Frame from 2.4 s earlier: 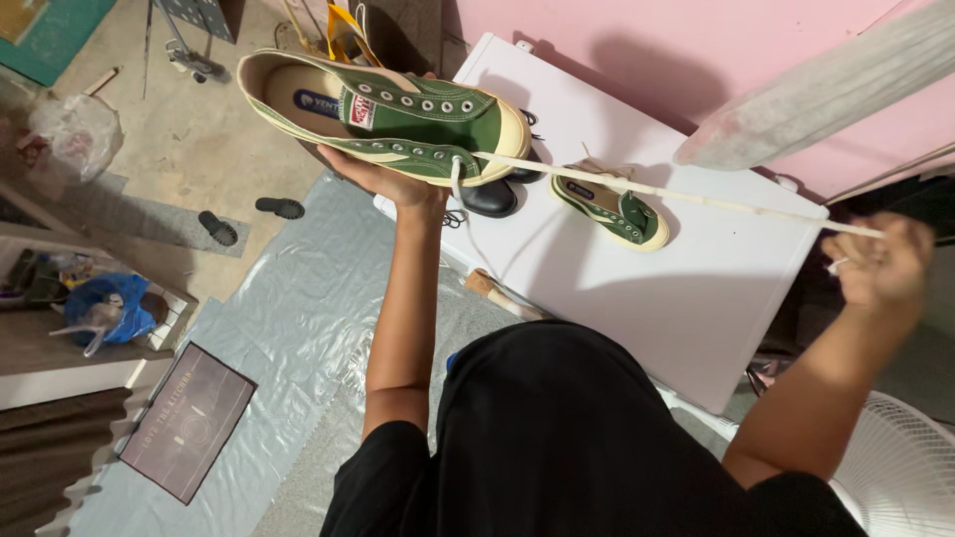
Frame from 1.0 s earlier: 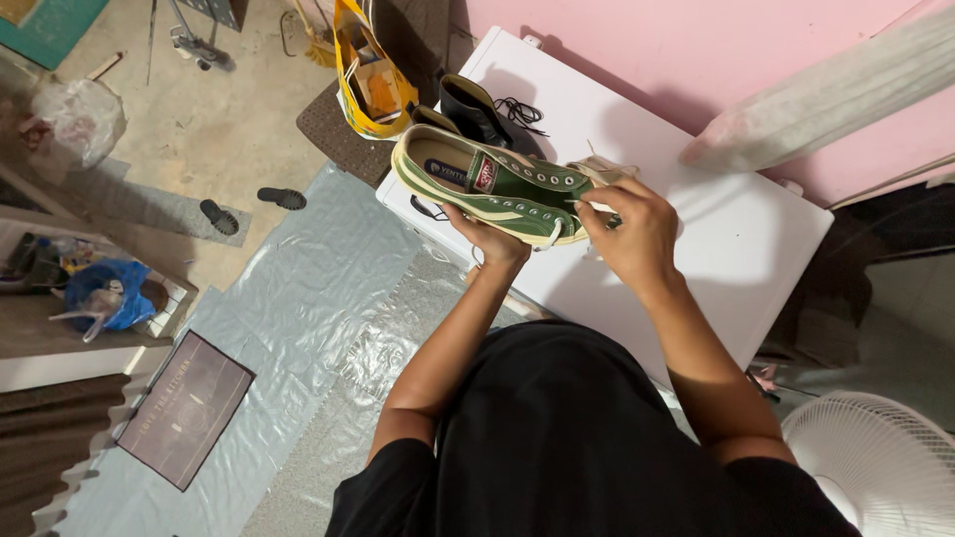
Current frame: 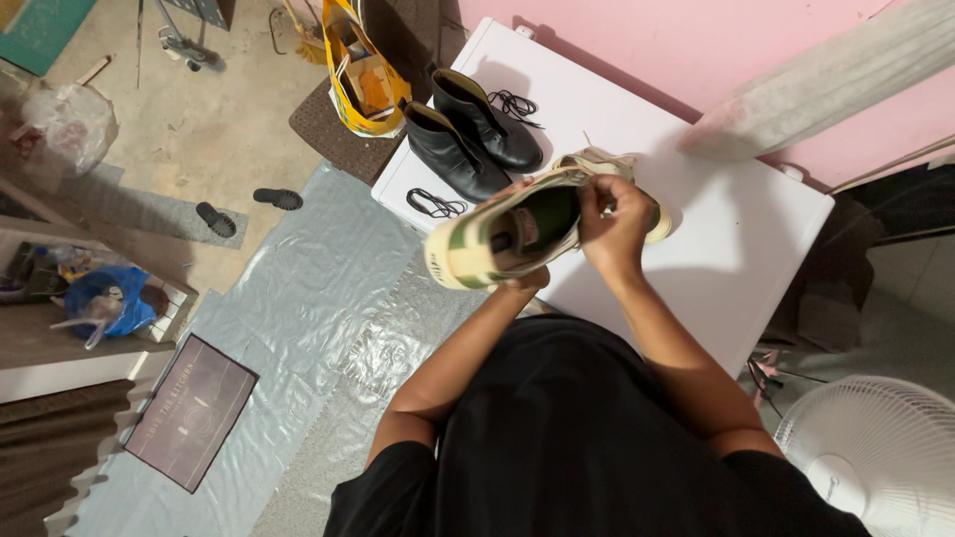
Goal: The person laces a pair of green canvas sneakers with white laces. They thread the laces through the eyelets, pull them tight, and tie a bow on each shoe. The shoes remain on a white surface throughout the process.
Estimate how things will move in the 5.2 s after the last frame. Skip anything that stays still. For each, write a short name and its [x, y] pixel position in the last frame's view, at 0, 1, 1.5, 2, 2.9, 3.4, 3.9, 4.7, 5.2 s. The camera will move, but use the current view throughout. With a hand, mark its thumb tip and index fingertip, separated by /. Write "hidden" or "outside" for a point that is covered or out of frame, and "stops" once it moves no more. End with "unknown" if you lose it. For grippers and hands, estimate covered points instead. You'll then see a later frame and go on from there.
green canvas sneaker: [510, 231] [494, 183] [476, 168] [471, 169] [525, 87] [442, 73] [455, 137] [473, 225] [516, 257]
white shoelace: [575, 179] [570, 193] [659, 182] [621, 188] [522, 204] [555, 185] [557, 173] [577, 284] [645, 318]
left hand: [502, 254]/[518, 197] [432, 183]/[477, 156] [420, 160]/[469, 138] [414, 152]/[481, 142] [462, 76]/[481, 45] [323, 41]/[356, 10] unknown
right hand: [585, 183]/[586, 184] [646, 158]/[640, 159] [922, 127]/[916, 131] unknown

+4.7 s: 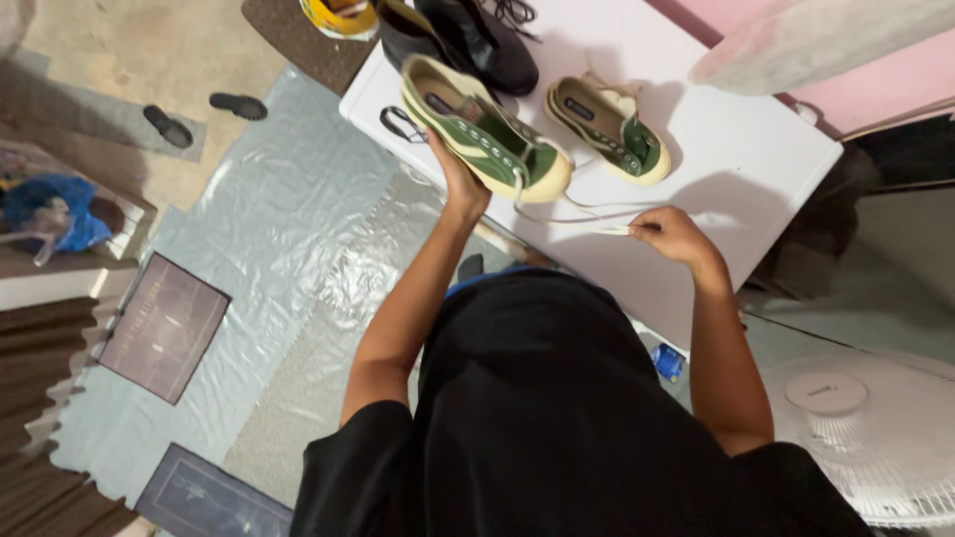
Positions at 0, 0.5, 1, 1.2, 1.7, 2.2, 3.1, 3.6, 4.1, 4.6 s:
green canvas sneaker: [480, 134] [519, 179] [547, 172] [552, 165] [562, 166] [562, 166] [562, 166] [579, 167] [560, 161] [540, 162]
white shoelace: [575, 215] [637, 254] [624, 228] [628, 218] [605, 203] [606, 205] [753, 147] [799, 148] [598, 180] [567, 193]
left hand: [426, 128]/[468, 105] [468, 174]/[496, 163] [493, 171]/[514, 168] [497, 166]/[507, 176] [560, 196]/[550, 205] [561, 197]/[551, 202] [541, 189]/[535, 208] [585, 176]/[566, 200] [562, 182]/[563, 205] [547, 181]/[548, 200]
right hand: [637, 232]/[636, 231] [717, 286]/[731, 276] [659, 242]/[656, 233] [620, 193]/[612, 177] [583, 169]/[582, 169] [583, 163]/[584, 168] outside outside [599, 172]/[595, 171] [568, 189]/[562, 188]

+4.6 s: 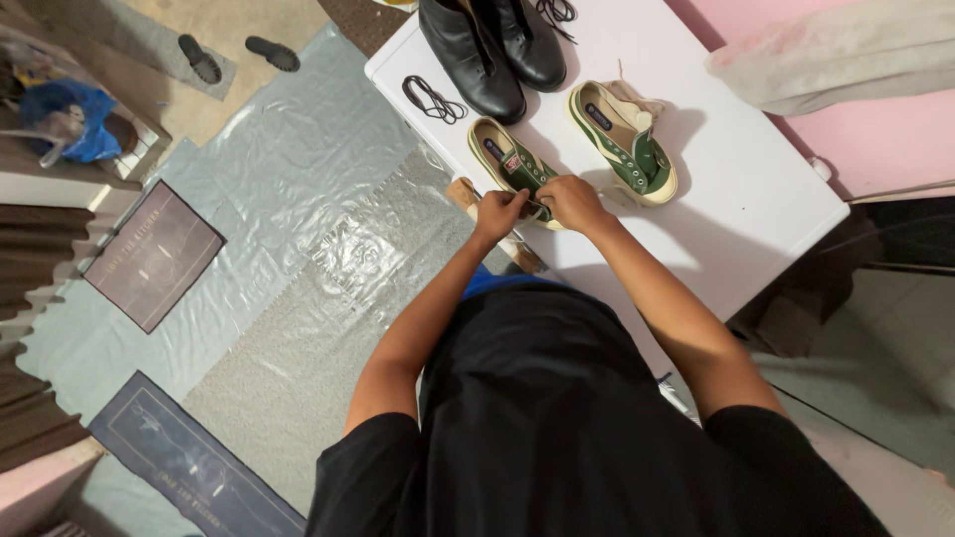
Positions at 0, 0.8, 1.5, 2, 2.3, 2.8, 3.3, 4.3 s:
green canvas sneaker: [519, 170] [520, 163] [525, 149] [525, 149] [525, 149] [525, 149] [525, 149] [529, 169]
white shoelace: [543, 206] [535, 209] [601, 214] [608, 223] [567, 231] [478, 200] [589, 208] [555, 186]
left hand: [526, 190]/[526, 208] [523, 213]/[519, 213] [512, 215]/[505, 221] [516, 211]/[514, 207] [520, 218]/[525, 212] [562, 309]/[583, 304] [595, 211]/[630, 193] [557, 164]/[558, 166]
right hand: [545, 202]/[540, 199] [530, 218]/[527, 202] [724, 245]/[702, 234] [758, 260]/[735, 251] [662, 195]/[642, 202] [489, 186]/[474, 177] [623, 255]/[608, 243] [568, 182]/[569, 175]

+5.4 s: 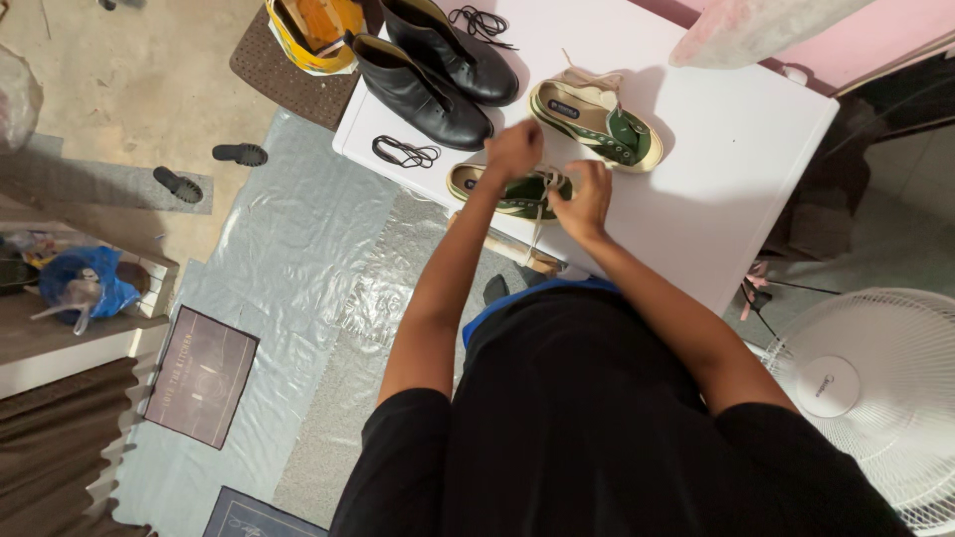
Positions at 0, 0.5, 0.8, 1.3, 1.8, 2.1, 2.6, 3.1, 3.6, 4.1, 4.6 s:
green canvas sneaker: [515, 191] [517, 188] [518, 190] [519, 196] [508, 189] [502, 188] [500, 188] [496, 193] [501, 186] stops
white shoelace: [546, 188] [553, 181] [558, 176] [568, 165] [559, 167] [529, 207] [526, 211] [535, 187] [524, 207] [492, 212] [449, 226]
right hand: [552, 188]/[570, 168] [549, 208]/[573, 162] [545, 210]/[556, 168] [654, 48]/[641, 67] [614, 106]/[596, 100] [528, 197]/[522, 197] [524, 199]/[519, 198] [531, 198]/[511, 189] [529, 211]/[516, 197] [539, 213]/[539, 185] [528, 232]/[522, 229]

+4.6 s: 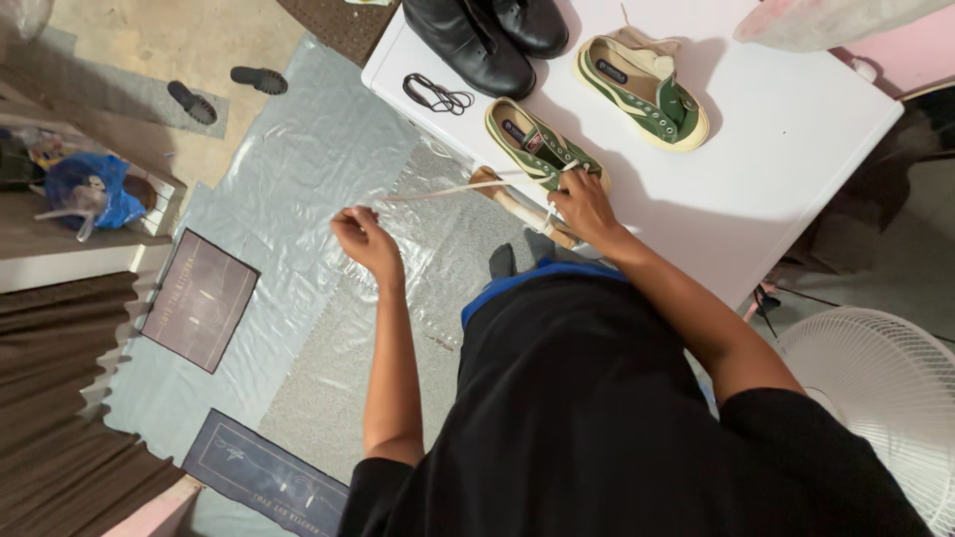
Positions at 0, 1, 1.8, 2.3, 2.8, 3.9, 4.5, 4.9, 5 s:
green canvas sneaker: [545, 151] [554, 157] [549, 154] [542, 154] [546, 153] [557, 167] [547, 161] stops
white shoelace: [477, 185] [698, 195] [579, 159] [576, 153] [583, 150] [698, 121] [593, 133] stops
left hand: [357, 208]/[360, 212] [562, 150]/[569, 148] [567, 139]/[573, 137] [566, 139]/[568, 140] [579, 136]/[572, 134] [545, 182]/[550, 172] [541, 181]/[547, 174] [542, 179]/[547, 169] [541, 180]/[539, 164]
right hand: [557, 204]/[552, 200] outside [585, 154]/[588, 154] [572, 150]/[580, 158] [577, 145]/[583, 150] [947, 1]/[915, 32] [570, 166]/[563, 166] [566, 172]/[558, 171] [564, 173]/[557, 171]

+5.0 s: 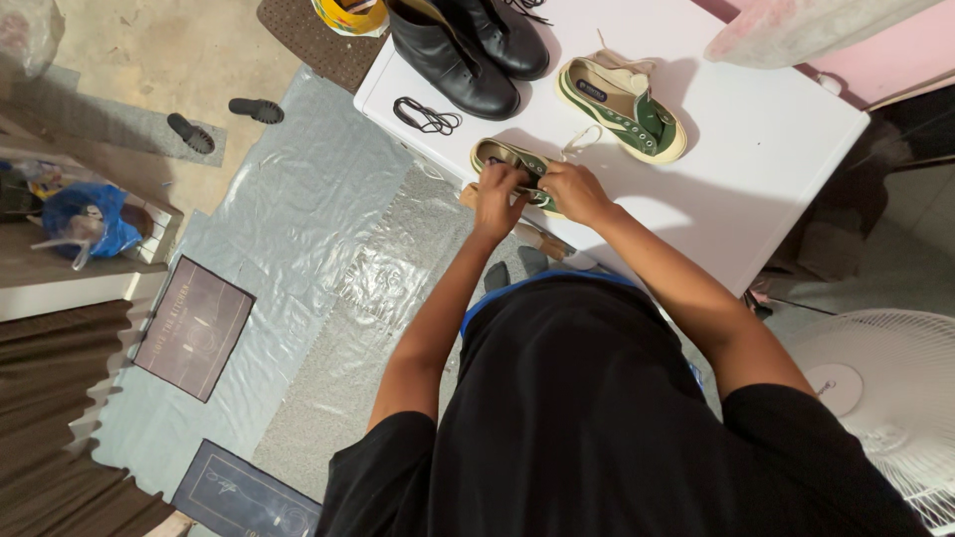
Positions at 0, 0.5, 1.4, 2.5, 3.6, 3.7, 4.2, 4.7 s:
white shoelace: [575, 149] [560, 166] [494, 213] [599, 191] [562, 163] [562, 164] [562, 161] [561, 176]
left hand: [527, 198]/[523, 183] [525, 200]/[523, 203] [387, 255]/[397, 257] [528, 164]/[535, 152] [556, 155]/[556, 154] [555, 156]/[556, 154] [554, 157]/[556, 153] [534, 156]/[533, 154]
right hand: [548, 190]/[541, 189] [551, 205]/[546, 197] [553, 206]/[557, 202] [791, 131]/[764, 167] [557, 171]/[562, 175] [556, 171]/[560, 175] [555, 166]/[562, 170] [558, 165]/[562, 158]

